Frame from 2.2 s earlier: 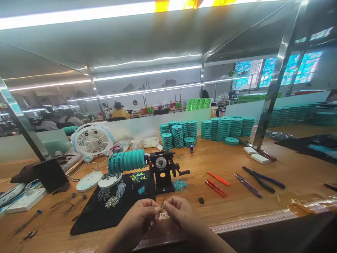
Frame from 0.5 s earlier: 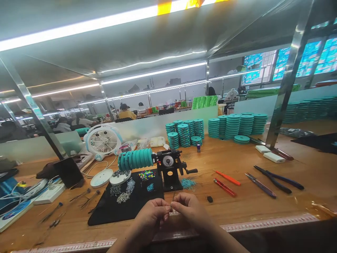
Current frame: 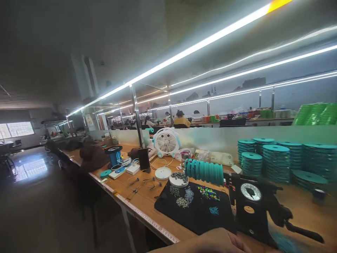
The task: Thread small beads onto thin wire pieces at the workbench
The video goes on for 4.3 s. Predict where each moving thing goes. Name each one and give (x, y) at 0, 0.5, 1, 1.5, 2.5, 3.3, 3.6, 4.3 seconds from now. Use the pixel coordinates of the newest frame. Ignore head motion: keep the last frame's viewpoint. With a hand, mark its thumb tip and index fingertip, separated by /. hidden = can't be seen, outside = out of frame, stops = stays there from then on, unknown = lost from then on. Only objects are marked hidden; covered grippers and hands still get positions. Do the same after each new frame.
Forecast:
thin dark wire piece: (258, 244) (257, 248) (261, 242) (255, 238) (240, 201) (256, 227) (251, 229) (241, 202)
left hand: outside outside/(248, 252) (259, 249)/(250, 248) (255, 243)/(246, 242) (240, 230)/(257, 231) (262, 231)/(252, 236) (258, 233)/(251, 239) (252, 234)/(261, 237)

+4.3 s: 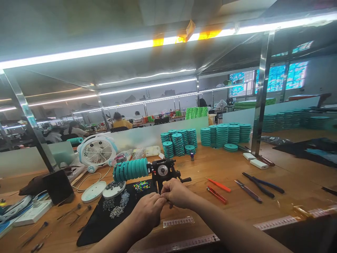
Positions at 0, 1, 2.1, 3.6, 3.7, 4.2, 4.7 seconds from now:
thin dark wire piece: (158, 188) (158, 194) (160, 197) (164, 206) (164, 205) (164, 208) (158, 196)
left hand: (163, 210)/(168, 208) (158, 215)/(167, 211) (161, 220)/(167, 217) (165, 207)/(162, 215) (163, 204)/(159, 212) (162, 208)/(160, 214) (157, 213)/(163, 207)
right hand: (163, 197)/(162, 201) (164, 200)/(164, 201) (163, 203)/(163, 206) (165, 201)/(163, 204) (168, 199)/(164, 202) (165, 219)/(163, 230) (161, 201)/(161, 203)

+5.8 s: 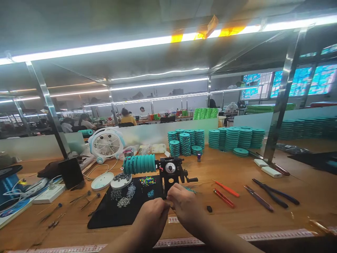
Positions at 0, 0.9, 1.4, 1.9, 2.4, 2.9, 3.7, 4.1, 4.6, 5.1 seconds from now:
thin dark wire piece: (166, 198) (174, 209) (176, 208) (177, 212) (171, 203) (173, 210) (173, 212) (175, 212) (177, 214) (181, 212)
left hand: (166, 207)/(167, 219) (172, 208)/(169, 218) (173, 209)/(170, 215) (176, 211)/(170, 220) (173, 210)/(175, 219) (174, 209)/(169, 217) (172, 212)/(169, 221) (173, 216)/(174, 222) (174, 218)/(175, 226) (173, 213)/(171, 225)
right hand: (174, 199)/(170, 205) (175, 207)/(172, 211) (173, 197)/(173, 200) (177, 206)/(176, 208) (172, 200)/(173, 202) (171, 216)/(174, 226) (173, 218)/(175, 234) (171, 219)/(177, 231) (178, 213)/(179, 222) (175, 211)/(174, 220)

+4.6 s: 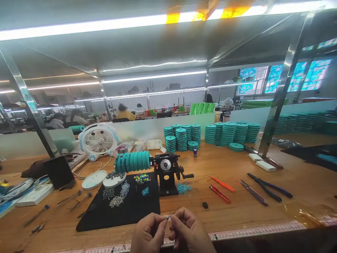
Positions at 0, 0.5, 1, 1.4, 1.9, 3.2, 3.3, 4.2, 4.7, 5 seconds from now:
thin dark wire piece: (171, 215) (176, 213) (173, 211) (175, 209) (172, 206) (167, 219) (167, 220) (163, 207) (166, 204) (166, 201)
left hand: (168, 220)/(169, 227) (166, 215)/(164, 227) (175, 222)/(167, 229) (178, 219)/(171, 225) (177, 216)/(170, 222) unknown
right hand: (172, 214)/(173, 223) (169, 213)/(168, 220) (171, 213)/(171, 217) (176, 208)/(178, 217) (179, 236)/(180, 235) unknown

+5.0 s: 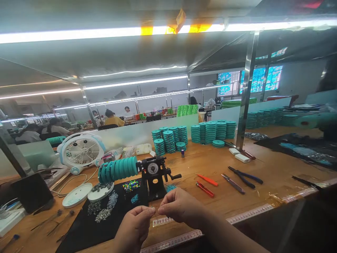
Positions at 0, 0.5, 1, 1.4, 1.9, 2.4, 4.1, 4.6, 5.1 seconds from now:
thin dark wire piece: (153, 207) (157, 196) (156, 196) (156, 196) (156, 201) (152, 206) hidden outside outside
left hand: (156, 208)/(152, 217) (154, 197)/(152, 204) (154, 197)/(154, 202) (154, 197)/(153, 202) (154, 201)/(155, 207) (152, 204)/(152, 211) unknown
right hand: (159, 211)/(164, 212) (158, 191)/(164, 198) (159, 192)/(163, 199) (158, 194)/(162, 202) (158, 201)/(160, 208) (160, 221)/(158, 218) unknown

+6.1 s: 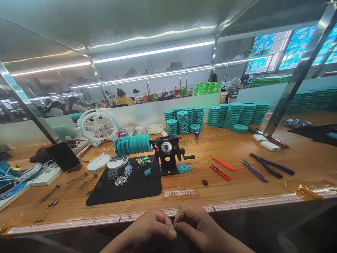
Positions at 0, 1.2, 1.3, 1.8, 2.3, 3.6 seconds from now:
thin dark wire piece: (175, 219) (186, 209) (187, 208) (186, 211) (187, 211) (186, 214)
left hand: (172, 238)/(170, 235) outside outside outside (183, 244)/(182, 245) (173, 227)/(172, 229)
right hand: (178, 228)/(177, 234) (181, 241)/(182, 246) (179, 241)/(181, 247) (185, 227)/(190, 236) (206, 251)/(197, 239) (177, 229)/(183, 243)

